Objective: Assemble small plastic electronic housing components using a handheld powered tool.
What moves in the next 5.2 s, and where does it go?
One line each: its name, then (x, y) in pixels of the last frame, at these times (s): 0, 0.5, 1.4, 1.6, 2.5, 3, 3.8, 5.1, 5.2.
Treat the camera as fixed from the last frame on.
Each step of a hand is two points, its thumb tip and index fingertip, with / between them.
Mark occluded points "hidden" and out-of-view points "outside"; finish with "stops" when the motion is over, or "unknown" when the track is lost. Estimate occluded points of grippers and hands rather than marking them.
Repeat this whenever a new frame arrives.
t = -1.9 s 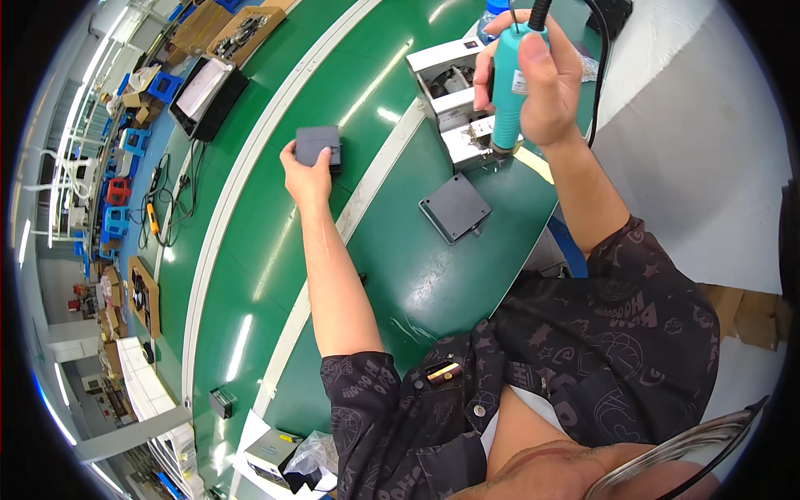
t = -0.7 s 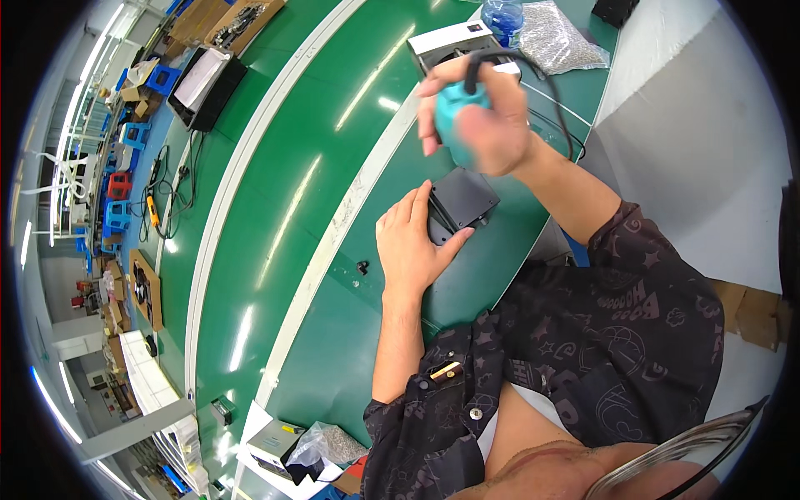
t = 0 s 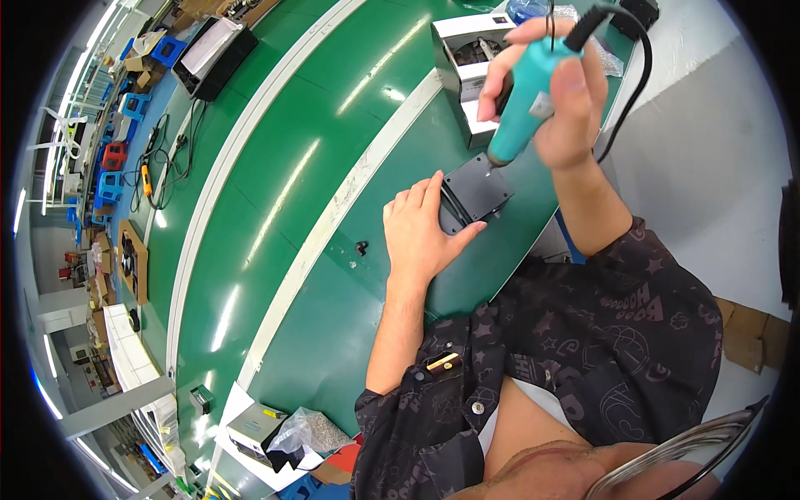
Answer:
teal electric screwdriver: (528, 100) (467, 133) (585, 93) (570, 99) (548, 54) (556, 136) (506, 160) (543, 56) (552, 64)
dark gray plastic housing: (478, 189) (478, 189) (432, 153) (423, 144) (242, 275) stops
dark gray plastic housing: (449, 217) (449, 217) (449, 217) (449, 217) (428, 216) (455, 181) (453, 190) stops
dark gray plastic housing: hidden hidden outside outside outside outside outside (355, 163) (377, 184)
left hand: (474, 225)/(438, 181) (475, 226)/(441, 179) (425, 193)/(385, 146) (440, 179)/(399, 131) (435, 249)/(402, 201) (462, 215)/(421, 172) (464, 217)/(426, 173) (363, 175)/(335, 148) (379, 200)/(358, 170)
right hand: (547, 54)/(497, 31) (479, 126)/(437, 84) (655, 84)/(603, 27) (633, 80)/(583, 32) (580, 21)/outside (600, 144)/(540, 86) (504, 175)/(483, 133) (574, 12)/outside (577, 16)/outside

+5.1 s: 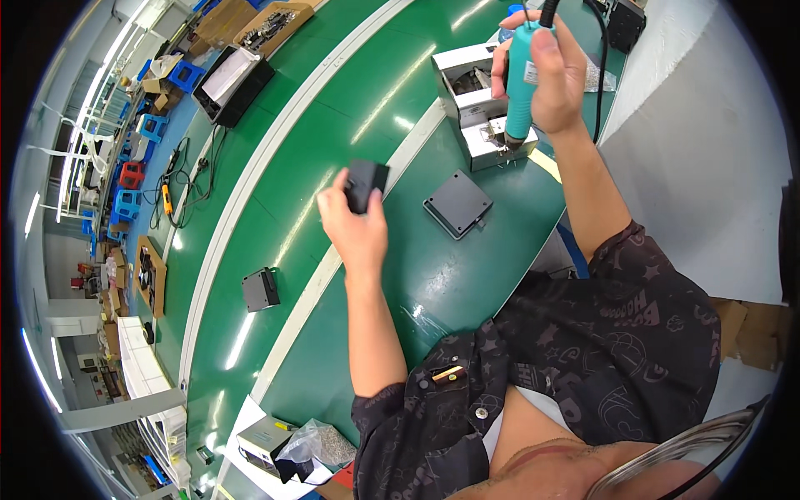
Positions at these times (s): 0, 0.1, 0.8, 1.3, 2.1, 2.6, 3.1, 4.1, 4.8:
teal electric screwdriver: (522, 80) (531, 87) (448, 127) (512, 119) (448, 151) (409, 169) (558, 108) (471, 191) (557, 147)
dark gray plastic housing: (458, 205) (458, 205) (458, 205) (458, 205) (458, 205) (458, 205) (458, 205) (458, 205) (345, 166)
dark gray plastic housing: (365, 185) (385, 202) (426, 248) (429, 240) stops
left hand: (373, 198)/(348, 174) (389, 221)/(369, 193) (463, 247)/(427, 206) (466, 239)/(425, 202) (471, 239)/(430, 204) (471, 242)/(433, 210) (467, 235)/(427, 204) (467, 231)/(427, 198) (389, 189)/(338, 178)
right hand: (545, 36)/(506, 18) (548, 39)/(507, 22) (447, 109)/(425, 90) (528, 102)/(498, 67) (479, 126)/(427, 93) (406, 169)/(377, 144) (607, 100)/(550, 46) (493, 198)/(445, 152) (642, 135)/(580, 69)

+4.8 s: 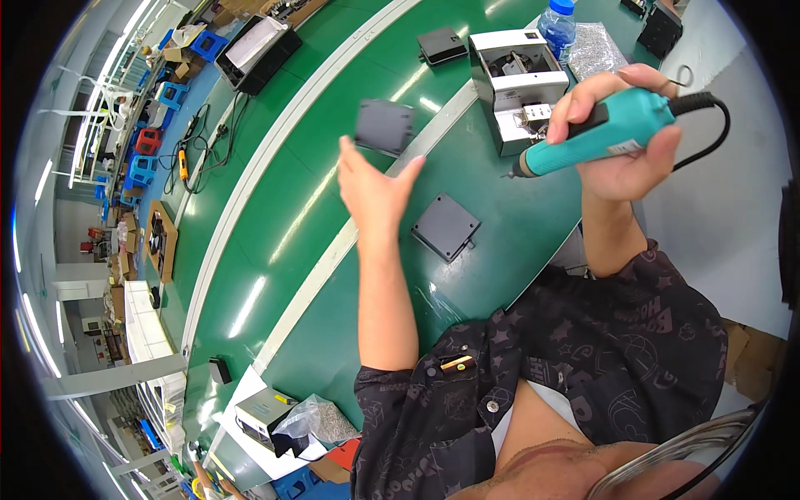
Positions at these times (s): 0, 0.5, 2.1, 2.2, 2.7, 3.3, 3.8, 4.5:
teal electric screwdriver: (600, 132) (588, 73) (586, 75) (562, 93) (495, 100) (499, 110) (589, 73) (481, 122)
dark gray plastic housing: (384, 126) (274, 209) stops
dark gray plastic housing: (446, 226) (480, 194) (494, 181) stops
dark gray plastic housing: (441, 46) (441, 46) (441, 46) (441, 46) (441, 46) (441, 46) (326, 168) (454, 221)
left hand: (419, 161)/(369, 144) (471, 239)/(439, 195) (492, 222)/(457, 178) unknown
right hand: (681, 133)/(628, 61) (626, 46)/(589, 15) (633, 55)/(589, 29) (590, 42)/(546, 27) (496, 87)/(473, 61) (511, 95)/(483, 70) (624, 48)/(589, 21) (484, 108)/(455, 77)

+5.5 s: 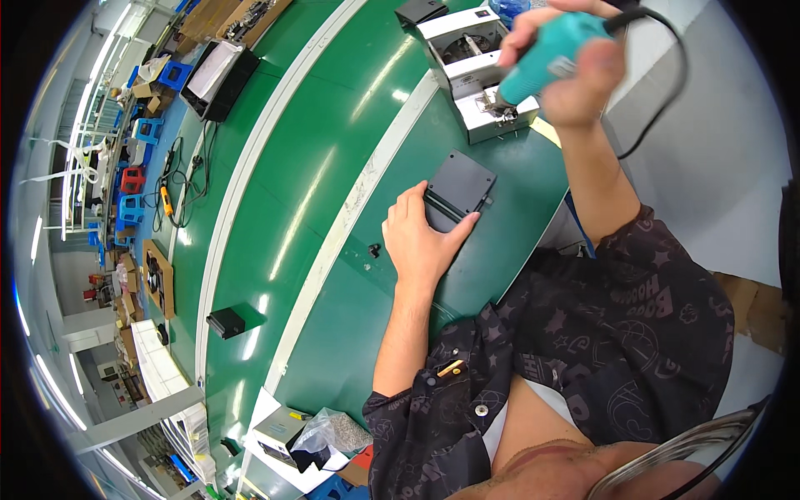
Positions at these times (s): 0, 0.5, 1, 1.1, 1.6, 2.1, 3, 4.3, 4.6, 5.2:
teal electric screwdriver: (548, 60) (545, 59) (492, 168) (476, 178) (447, 191) (573, 83) (529, 128) (580, 62) (534, 50) (449, 95)
dark gray plastic housing: (461, 182) (461, 182) (461, 182) (461, 182) (376, 166) (320, 158) (271, 268) stops
dark gray plastic housing: (439, 219) (439, 219) (439, 219) (439, 219) (439, 219) (439, 219) (458, 184) stops
dark gray plastic housing: (420, 12) (420, 12) (420, 12) (420, 12) (420, 12) (420, 12) (420, 12) (299, 189) (325, 172) (426, 226)
left hand: (470, 218)/(425, 184) (471, 210)/(426, 176) (469, 212)/(427, 176) (468, 212)/(427, 178) (471, 211)/(435, 176) (365, 190)/(317, 184) (466, 217)/(432, 174) (303, 186)/(276, 198) (331, 178)/(299, 162) (464, 254)/(438, 217)
right hand: (602, 30)/outside (585, 21)/outside (549, 155)/(460, 106) (523, 178)/(441, 130) (466, 197)/(419, 161) (656, 65)/(586, 1) (585, 117)/(501, 69) (625, 43)/outside outside (456, 65)/(420, 46)

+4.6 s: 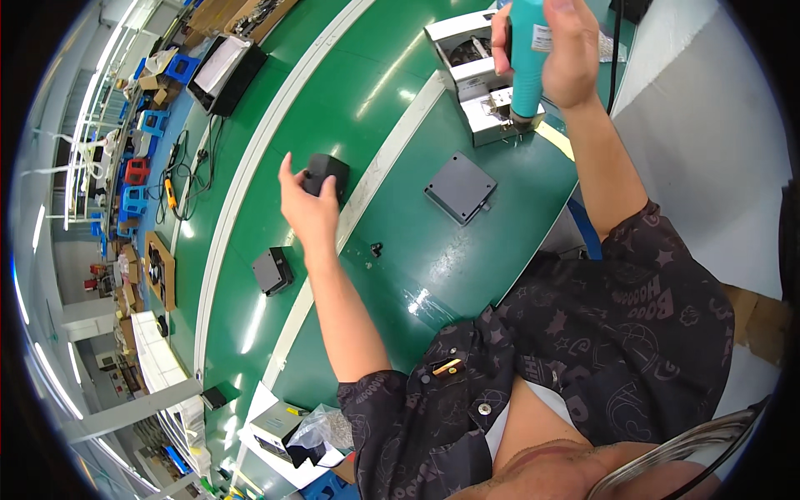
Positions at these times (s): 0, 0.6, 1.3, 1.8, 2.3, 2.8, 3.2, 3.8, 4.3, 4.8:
teal electric screwdriver: (528, 56) (443, 103) (509, 99) (516, 70) (406, 148) (394, 157) (543, 88) (510, 156) (458, 212) (453, 228)
dark gray plastic housing: (325, 176) (414, 228) (421, 229) stops
left hand: (332, 182)/(300, 166) (461, 257)/(435, 220) (460, 236)/(416, 199) (467, 224)/(421, 184) (469, 220)/(427, 184) stops
right hand: outside (449, 74)/(415, 55) (550, 84)/(487, 40) (538, 8)/outside (418, 126)/(369, 102) (388, 153)/(354, 134) (597, 74)/(526, 14) (579, 128)/(486, 87) (513, 226)/(432, 166) (484, 241)/(416, 206)

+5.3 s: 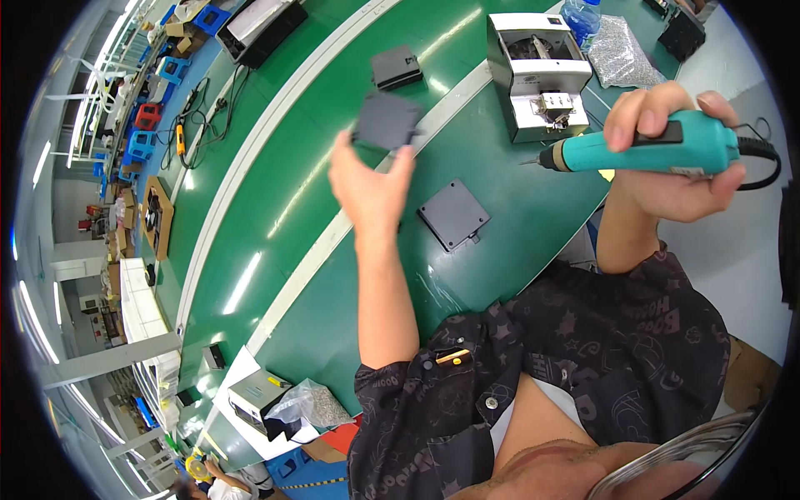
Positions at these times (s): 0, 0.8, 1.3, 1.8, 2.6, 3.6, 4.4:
teal electric screwdriver: (642, 145) (668, 112) (667, 98) (619, 104) (594, 139) (619, 78) (578, 103)
dark gray plastic housing: (388, 121) (325, 162) stops
dark gray plastic housing: (395, 67) (423, 77) (514, 153) (508, 178) stops
left hand: (398, 152)/(349, 138) (413, 103)/(389, 71) (496, 186)/(487, 148) (499, 209)/(470, 160) (499, 207)/(470, 161) (496, 218)/(470, 175) (499, 217)/(472, 176)
right hand: (735, 184)/(711, 103) (732, 140)/(700, 69) (729, 117)/(694, 42) (688, 101)/(621, 43) (643, 145)/(580, 88) (695, 94)/(658, 43) (633, 57)/(575, 28)

